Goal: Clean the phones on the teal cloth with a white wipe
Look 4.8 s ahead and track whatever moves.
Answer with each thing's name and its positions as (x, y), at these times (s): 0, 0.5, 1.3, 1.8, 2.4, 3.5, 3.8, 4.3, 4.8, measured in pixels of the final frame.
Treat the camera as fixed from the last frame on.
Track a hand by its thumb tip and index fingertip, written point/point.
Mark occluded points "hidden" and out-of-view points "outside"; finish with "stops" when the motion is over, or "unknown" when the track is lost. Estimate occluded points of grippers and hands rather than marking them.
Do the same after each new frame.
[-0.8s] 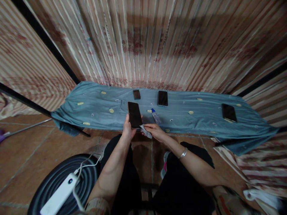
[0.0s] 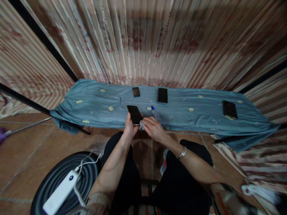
folding flip phone: (135, 115) (135, 115) (137, 116) (140, 115) (147, 120) (147, 120) (145, 119) (146, 121) (145, 123)
white wipe: (142, 125) (141, 125) (139, 126) (141, 123) (144, 111) (152, 106) (154, 105) (147, 108) (143, 111)
left hand: (128, 112)/(137, 110) (128, 112)/(136, 110) (130, 111)/(141, 108) (134, 111)/(144, 113) (144, 115)/(148, 113) (141, 115)/(149, 115) (139, 114)/(148, 114) (140, 115)/(148, 114) (136, 114)/(147, 111)
right hand: (142, 125)/(139, 123) (142, 124)/(138, 123) (138, 125)/(135, 124) (139, 121)/(136, 122) (144, 109)/(142, 108) (153, 102)/(152, 108) (155, 101)/(155, 100) (150, 105)/(146, 103) (146, 109)/(141, 107)

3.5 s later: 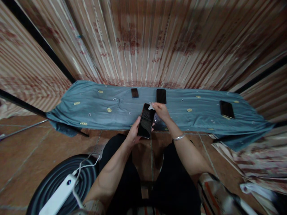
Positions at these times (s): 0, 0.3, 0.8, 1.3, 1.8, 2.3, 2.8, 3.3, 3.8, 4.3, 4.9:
folding flip phone: (146, 121) (144, 120) (145, 122) (144, 124) (140, 117) (139, 117) (135, 115) (139, 116) (144, 121) (147, 124) (146, 123)
white wipe: (151, 107) (153, 106) (146, 109) (142, 112) (136, 126) (136, 129) (140, 127) (143, 121) (151, 112) (149, 112) (143, 117)
left hand: (140, 116)/(148, 116) (138, 116)/(147, 115) (140, 116)/(148, 115) (135, 115)/(146, 112) (130, 114)/(138, 119) (129, 115)/(141, 111) (126, 113)/(137, 111) (131, 115)/(139, 113) (137, 117)/(147, 116) (141, 119)/(150, 118) (140, 118)/(147, 115)
right hand: (151, 103)/(151, 109) (154, 102)/(153, 101) (149, 106)/(145, 104) (145, 110)/(140, 109) (136, 126)/(132, 122) (137, 130)/(132, 129) (141, 128)/(136, 126) (144, 122)/(139, 119) (151, 112)/(147, 110) (149, 111)/(146, 109) (144, 118)/(139, 115)

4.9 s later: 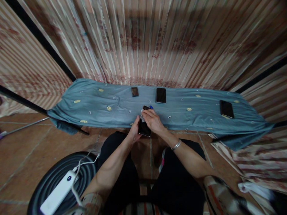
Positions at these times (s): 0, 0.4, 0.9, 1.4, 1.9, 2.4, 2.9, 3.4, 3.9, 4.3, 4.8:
folding flip phone: (145, 122) (142, 118) (143, 119) (145, 121) (146, 123) (144, 122) (142, 119) (141, 118) (144, 120) stops
white wipe: (143, 116) (143, 116) (149, 112) (149, 111) (147, 111) (142, 116) (144, 117) (147, 115) (150, 112) (146, 112) (140, 119)
left hand: (139, 116)/(146, 114) (135, 113)/(143, 113) (135, 114)/(145, 113) (139, 116)/(148, 115) (141, 117)/(149, 114) (139, 116)/(146, 113) (135, 113)/(144, 112) (133, 113)/(143, 112) (137, 114)/(146, 114) (139, 115)/(148, 114) (135, 112)/(146, 112)
right hand: (143, 116)/(139, 113) (144, 117)/(139, 114) (149, 113)/(145, 111) (149, 111)/(146, 109) (146, 111)/(143, 109) (143, 117)/(139, 113) (144, 117)/(140, 114) (148, 115)/(143, 112) (150, 112)/(147, 109) (147, 112)/(143, 109) (141, 120)/(137, 115)

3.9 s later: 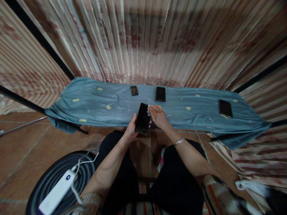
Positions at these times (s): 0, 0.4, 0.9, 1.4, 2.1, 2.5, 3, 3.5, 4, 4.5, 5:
folding flip phone: (143, 119) (144, 121) (143, 119) (140, 115) (135, 114) (133, 113) (135, 114) (139, 117) (139, 116) (135, 114) (133, 113)
white wipe: (149, 111) (146, 111) (139, 118) (135, 125) (133, 127) (137, 125) (141, 122) (141, 120) (135, 122) (133, 128) (142, 122)
left hand: (136, 113)/(145, 113) (139, 114)/(147, 113) (135, 111)/(145, 112) (130, 110)/(141, 114) (124, 110)/(136, 108) (122, 109)/(135, 107) (126, 109)/(137, 110) (131, 110)/(141, 111) (131, 112)/(138, 116) (125, 110)/(137, 108) (124, 110)/(136, 109)
right hand: (149, 111)/(146, 108) (146, 112)/(143, 108) (141, 119)/(136, 114) (136, 126)/(130, 121) (136, 129)/(130, 126) (140, 128)/(133, 123) (143, 122)/(137, 119) (142, 120)/(137, 117) (136, 122)/(131, 119) (136, 129)/(129, 125) (143, 122)/(138, 120)

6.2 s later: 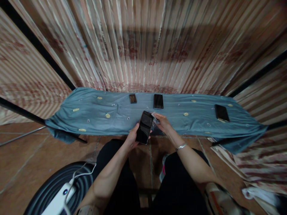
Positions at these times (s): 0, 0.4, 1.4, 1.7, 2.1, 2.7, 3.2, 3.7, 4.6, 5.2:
folding flip phone: (145, 127) (145, 127) (136, 126) (138, 128) (140, 127) (141, 131) (137, 128) (137, 126) (137, 126) (141, 125)
white wipe: (155, 118) (155, 117) (143, 131) (148, 124) (136, 132) (140, 126) (141, 126) (135, 132) (147, 128) (148, 125)
left hand: (139, 124)/(146, 123) (138, 124)/(145, 122) (125, 119)/(135, 117) (126, 119)/(137, 118) (131, 119)/(141, 123) (136, 120)/(144, 120) (130, 120)/(138, 119) (131, 118)/(139, 120) (131, 118)/(138, 118) (135, 120)/(137, 121)
right hand: (152, 114)/(151, 114) (153, 114)/(153, 113) (143, 131)/(138, 129) (149, 123)/(145, 119) (140, 132)/(134, 128) (144, 127)/(138, 121) (144, 128)/(138, 123) (139, 135)/(131, 130) (143, 125)/(142, 126) (145, 124)/(145, 123)

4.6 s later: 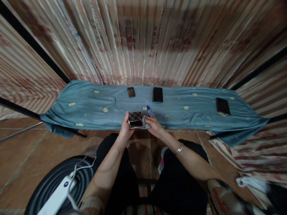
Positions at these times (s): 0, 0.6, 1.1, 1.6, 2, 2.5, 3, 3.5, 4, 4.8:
folding flip phone: (135, 121) (139, 120) (138, 122) (137, 123) (139, 124) (140, 125) (138, 123) (138, 122) (138, 122) (140, 123)
white wipe: (146, 122) (147, 119) (143, 122) (139, 123) (141, 120) stops
left hand: (129, 112)/(136, 112) (133, 114)/(136, 115) (139, 116)/(137, 116) (136, 113)/(138, 117) (138, 115)/(142, 117) (140, 118)/(143, 119) (137, 114)/(140, 116) (136, 114)/(139, 117) (136, 114)/(138, 116) (140, 116)/(137, 116)
right hand: (142, 119)/(141, 120) (144, 119)/(143, 117) (140, 120)/(139, 118) (141, 124)/(134, 116) (142, 121)/(136, 113) (142, 120)/(135, 113) (142, 120)/(138, 112) (142, 122)/(137, 115) stops

